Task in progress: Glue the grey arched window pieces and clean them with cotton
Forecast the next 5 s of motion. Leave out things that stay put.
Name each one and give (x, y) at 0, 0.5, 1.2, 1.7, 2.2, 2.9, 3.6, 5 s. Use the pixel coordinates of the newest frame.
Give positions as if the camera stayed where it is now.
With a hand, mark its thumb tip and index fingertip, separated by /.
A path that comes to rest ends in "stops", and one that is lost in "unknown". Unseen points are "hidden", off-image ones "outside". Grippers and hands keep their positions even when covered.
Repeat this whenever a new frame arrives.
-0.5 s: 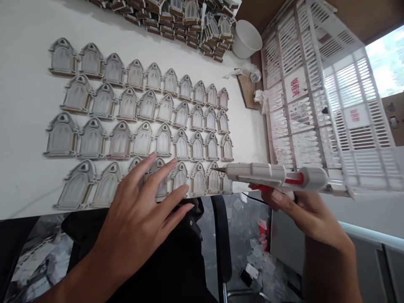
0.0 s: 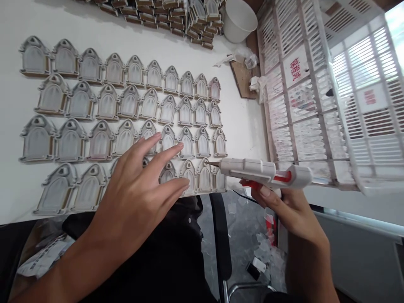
white and red hot glue gun: (268, 173) (273, 174) (246, 185) (240, 184) (243, 185) (266, 193) (223, 188) (216, 188)
left hand: (176, 181)/(183, 186) (181, 180)/(182, 187) (182, 179)/(181, 185) (182, 179)/(182, 182) (181, 179)/(182, 183) (183, 178)/(184, 181) (151, 197)/(162, 193) (151, 196)/(161, 192)
right hand: (255, 188)/(240, 178) (258, 188)/(244, 183) (244, 198)/(252, 213) (240, 195)/(236, 203) (242, 196)/(245, 209) (263, 206)/(260, 217) (217, 206)/(239, 224) (213, 207)/(245, 220)

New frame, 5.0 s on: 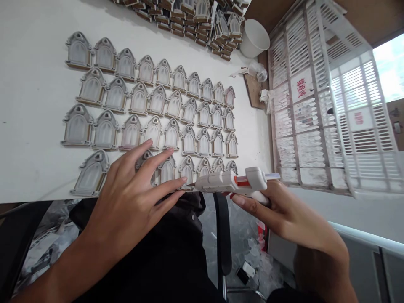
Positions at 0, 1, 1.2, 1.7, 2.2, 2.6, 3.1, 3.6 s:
white and red hot glue gun: (234, 182) (236, 174) (236, 172) (212, 175) (211, 177) (198, 169) (237, 169) (216, 178)
left hand: (173, 186)/(182, 183) (173, 190)/(183, 187) (162, 190)/(173, 184) (156, 188)/(167, 176) stops

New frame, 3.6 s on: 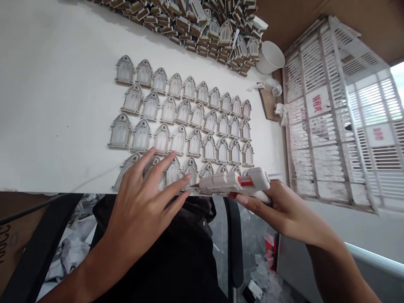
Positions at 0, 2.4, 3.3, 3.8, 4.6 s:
white and red hot glue gun: (237, 183) (246, 180) (238, 177) (230, 173) (222, 178)
right hand: (235, 196)/(256, 212) (241, 198)/(255, 215) (230, 192)/(256, 215) (220, 185)/(229, 198) (215, 186)/(212, 193)

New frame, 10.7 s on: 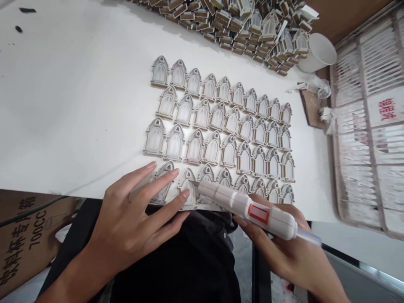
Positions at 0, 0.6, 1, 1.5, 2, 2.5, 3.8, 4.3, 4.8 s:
white and red hot glue gun: (249, 210) (245, 219) (232, 213) (288, 188) (265, 203) (250, 213) (221, 258) (298, 216) (263, 212)
left hand: (179, 204)/(184, 195) (178, 203)/(183, 195) (178, 204)/(184, 198) (176, 205)/(186, 198) (175, 205)/(185, 194) (176, 204)/(184, 193) (178, 205)/(183, 192) (156, 204)/(163, 195) (149, 212)/(161, 211)
right hand: (244, 216)/(239, 221) (240, 225)/(231, 221) (245, 233)/(226, 202) (288, 226)/(348, 257) unknown

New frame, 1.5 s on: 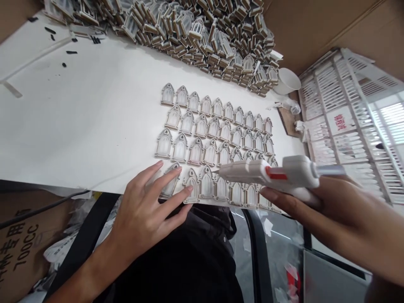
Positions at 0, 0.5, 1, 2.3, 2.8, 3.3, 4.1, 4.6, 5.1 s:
white and red hot glue gun: (266, 174) (254, 190) (244, 203) (222, 230) (276, 195) (252, 195) (219, 196) (203, 190) (276, 191)
left hand: (182, 200)/(191, 192) (181, 200)/(190, 188) (182, 199)/(189, 188) (184, 200)/(189, 187) (165, 200)/(172, 188) (158, 208)/(170, 204) (161, 203)/(169, 206) stops

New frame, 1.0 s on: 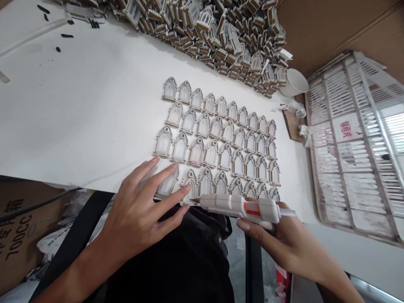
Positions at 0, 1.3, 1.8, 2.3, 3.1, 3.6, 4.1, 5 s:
white and red hot glue gun: (244, 208) (221, 238) (279, 204) (254, 202) (219, 201) (203, 194) (279, 199) (239, 212)
left hand: (179, 201)/(188, 190) (181, 201)/(187, 189) (161, 201)/(170, 189) (154, 208)/(167, 206) (157, 204)/(166, 207) (157, 206)/(166, 208) (159, 206)/(168, 207) (163, 206)/(168, 194)
right hand: (237, 220)/(245, 232) (249, 258)/(224, 218) (256, 214)/(242, 196) unknown

